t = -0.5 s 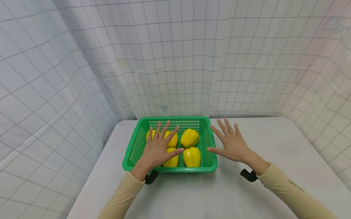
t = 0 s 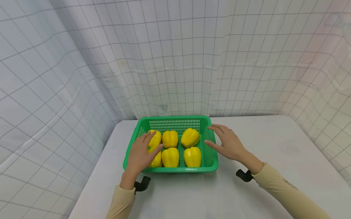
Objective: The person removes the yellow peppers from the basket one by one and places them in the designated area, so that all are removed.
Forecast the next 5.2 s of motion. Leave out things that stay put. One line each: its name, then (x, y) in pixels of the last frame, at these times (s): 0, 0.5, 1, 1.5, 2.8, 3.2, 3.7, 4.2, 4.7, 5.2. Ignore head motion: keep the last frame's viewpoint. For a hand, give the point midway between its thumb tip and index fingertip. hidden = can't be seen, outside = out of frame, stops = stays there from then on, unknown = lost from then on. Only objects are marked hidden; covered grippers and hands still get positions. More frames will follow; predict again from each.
yellow bell pepper: (192, 157) (192, 157) (192, 157) (192, 157) (192, 157) (192, 156) (192, 155) (192, 152) (192, 146) (193, 140)
left hand: (154, 139) (132, 141) (129, 143) stops
right hand: (201, 135) (193, 135) (186, 138) (183, 147) (181, 151) (181, 150) (180, 150) (180, 148) (180, 142) (184, 134)

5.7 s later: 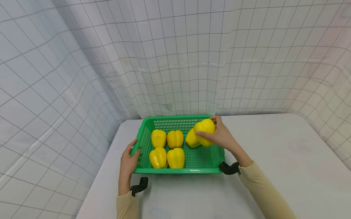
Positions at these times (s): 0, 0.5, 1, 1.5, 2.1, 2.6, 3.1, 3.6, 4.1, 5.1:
yellow bell pepper: (206, 133) (216, 127) (226, 124) (234, 125) (234, 128) (234, 131) (233, 133) (232, 135) stops
right hand: (199, 126) (209, 120) (222, 116) (229, 117) (229, 122) (228, 125) (228, 126) (228, 128) (227, 129) (226, 131)

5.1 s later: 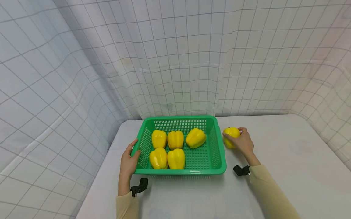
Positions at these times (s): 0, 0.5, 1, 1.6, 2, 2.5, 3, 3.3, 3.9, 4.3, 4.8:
right hand: (227, 131) (227, 131) (227, 131) (228, 131) (232, 127) (227, 124) (215, 124) (210, 124) (200, 123) (194, 123) (192, 124)

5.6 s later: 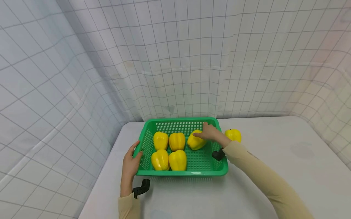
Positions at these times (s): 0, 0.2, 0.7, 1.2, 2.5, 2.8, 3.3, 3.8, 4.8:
right hand: (194, 127) (194, 127) (194, 131) (191, 134) (193, 133) (193, 133) (193, 132) (191, 134) (188, 130)

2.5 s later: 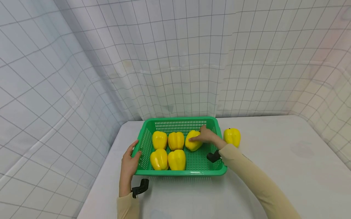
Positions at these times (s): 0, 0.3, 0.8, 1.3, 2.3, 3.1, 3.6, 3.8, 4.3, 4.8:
yellow bell pepper: (194, 141) (195, 140) (195, 140) (195, 140) (193, 136) (194, 131) (199, 126) (202, 125) (216, 124) (235, 122)
right hand: (192, 132) (192, 132) (192, 132) (190, 133) (187, 130) (189, 125) (194, 119) (196, 119) (210, 116) (231, 115)

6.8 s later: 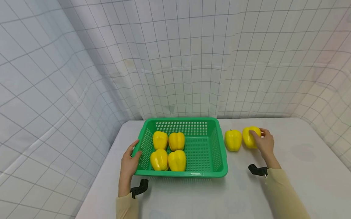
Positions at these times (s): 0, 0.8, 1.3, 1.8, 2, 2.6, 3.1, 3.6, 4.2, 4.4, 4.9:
right hand: (250, 130) (251, 133) (252, 133) (254, 129) (251, 128) (233, 125) (211, 127) (190, 134) (174, 144) (172, 148) (171, 153)

